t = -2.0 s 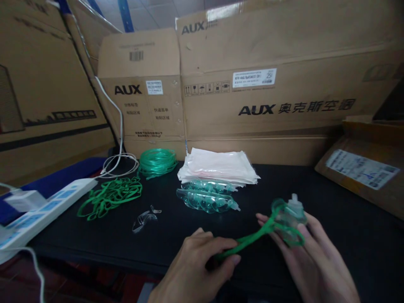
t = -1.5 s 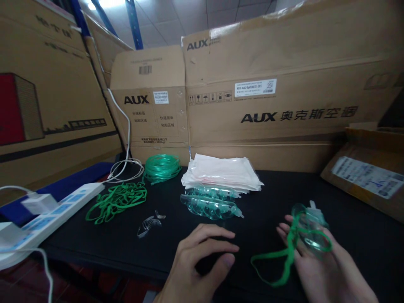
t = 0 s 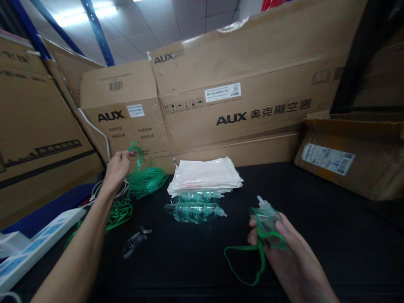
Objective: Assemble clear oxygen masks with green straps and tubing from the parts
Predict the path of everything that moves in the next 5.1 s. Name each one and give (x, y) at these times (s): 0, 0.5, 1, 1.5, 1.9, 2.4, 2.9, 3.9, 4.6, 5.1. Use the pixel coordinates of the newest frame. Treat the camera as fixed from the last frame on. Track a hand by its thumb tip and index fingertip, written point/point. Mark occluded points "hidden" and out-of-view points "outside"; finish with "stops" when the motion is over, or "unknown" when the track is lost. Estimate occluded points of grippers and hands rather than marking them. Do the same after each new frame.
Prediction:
clear oxygen mask with green strap: (266, 221) (283, 219) (263, 234) (267, 239) (258, 250) (259, 254) (255, 250) (257, 272) (258, 281) (256, 295)
coil of green tubing: (166, 194) (190, 222) (193, 261) (193, 256) (189, 254) (188, 253) (183, 261) stops
right hand: (275, 217)/(259, 218) (294, 215)/(274, 214) (272, 225)/(258, 235) (272, 228)/(261, 242) (254, 244)/(245, 243) (246, 246)/(246, 255) (245, 251)/(248, 253) (246, 276)/(246, 279) (249, 300)/(243, 288) (231, 275)/(259, 301)

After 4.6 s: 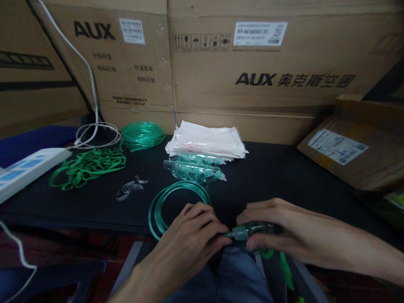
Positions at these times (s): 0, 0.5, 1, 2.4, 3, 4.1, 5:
clear oxygen mask with green strap: (254, 233) (251, 243) hidden (263, 232) (257, 202) (276, 189) (292, 190)
coil of green tubing: (179, 211) (178, 212) (178, 211) (190, 225) (205, 231) (253, 233) (264, 222)
left hand: (227, 240)/(229, 234) (227, 242)/(227, 236) (214, 234)/(226, 241) (166, 204)/(172, 204) (187, 207)/(198, 200) (240, 208)/(242, 224) (240, 135)/(226, 137)
right hand: (245, 247)/(235, 237) (232, 227)/(249, 247) unknown

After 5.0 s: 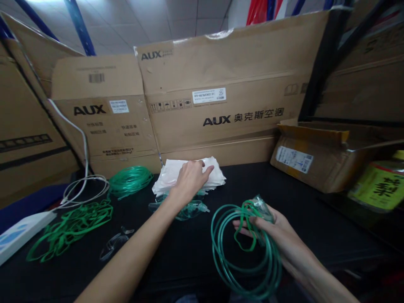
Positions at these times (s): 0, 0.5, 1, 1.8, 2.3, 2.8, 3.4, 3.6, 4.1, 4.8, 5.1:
clear oxygen mask with green strap: (260, 211) (260, 211) (262, 209) (265, 206) (254, 181) (265, 190) (264, 187) (264, 187) (265, 181) (265, 186) (275, 190)
coil of green tubing: (245, 251) (245, 250) (247, 247) (253, 247) (249, 212) (245, 207) (254, 206) (247, 200) (239, 186) (237, 192) (242, 193)
white and clear packaging bag: (191, 171) (191, 171) (189, 169) (195, 166) (201, 180) (197, 179) (198, 179) (198, 179) (199, 176) (204, 172) (212, 177)
left hand: (213, 167)/(204, 170) (219, 167)/(214, 163) (214, 163)/(210, 158) (203, 163)/(205, 165) (212, 184)/(214, 182) (210, 181)/(214, 179) (214, 186)/(219, 183) (215, 185)/(219, 183) (221, 182)/(225, 180) (242, 184)/(241, 185) (240, 185)/(241, 185)
right hand: (246, 212)/(245, 206) (246, 214)/(244, 206) (250, 211)/(247, 204) (255, 209)/(256, 202) (246, 188)/(243, 177) (252, 192)/(254, 185) (256, 189)/(251, 183) (253, 187)/(252, 181) (251, 174)/(255, 172) (253, 184)/(257, 179) (257, 191)/(264, 182)

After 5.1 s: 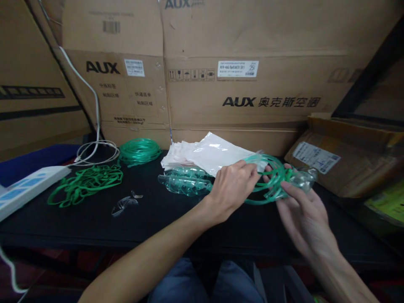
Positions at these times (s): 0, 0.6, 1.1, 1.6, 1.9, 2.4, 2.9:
clear oxygen mask with green strap: (299, 181) (285, 183) (305, 190) (285, 194) (284, 175) (285, 173) (296, 170)
coil of green tubing: (259, 179) (253, 182) (263, 171) (259, 172) (273, 155) (277, 156) (284, 159)
white and clear packaging bag: (227, 158) (225, 151) (239, 154) (250, 156) (271, 134) (282, 152) (297, 169)
left hand: (257, 171)/(256, 172) (265, 174)/(266, 173) (278, 181)/(281, 174) (276, 180)/(277, 179) (284, 186)/(286, 175) (298, 202)/(292, 192) (314, 226)/(318, 211)
right hand: (278, 179)/(286, 172) (266, 180)/(267, 173) (285, 174)/(288, 171) (277, 194)/(275, 179) (276, 187)/(282, 172) (277, 189)/(284, 185) (291, 176)/(293, 171)

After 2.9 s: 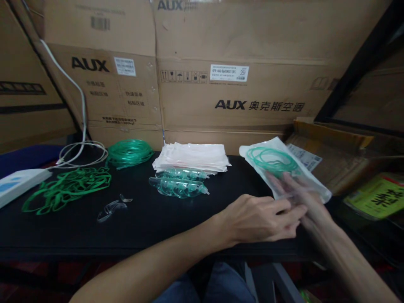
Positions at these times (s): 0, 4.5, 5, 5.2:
clear oxygen mask with green strap: (283, 171) (272, 172) stops
coil of green tubing: (272, 161) (264, 169) stops
white and clear packaging bag: (283, 170) (272, 175) stops

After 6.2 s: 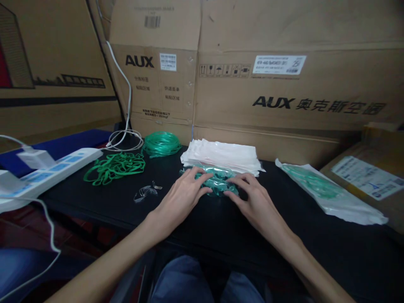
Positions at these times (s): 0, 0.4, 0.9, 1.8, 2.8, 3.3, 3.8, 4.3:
clear oxygen mask without strap: (226, 188) (233, 187) (241, 227) (230, 232) (228, 223) (228, 234) stops
small metal nose clip: hidden hidden (154, 188) (205, 210) (209, 215) (217, 224) (217, 224) (217, 227)
left hand: (211, 189)/(214, 176) (210, 185)/(213, 172) (155, 178)/(152, 175) (206, 208)/(203, 211) (206, 213)/(209, 217) (214, 226)/(221, 213) (214, 227)/(220, 220) (212, 227)/(219, 219)
right hand: (227, 191)/(225, 184) (233, 186)/(233, 181) (247, 226)/(236, 222) (240, 231)/(232, 222) (236, 223)/(232, 214) (233, 229)/(230, 223) stops

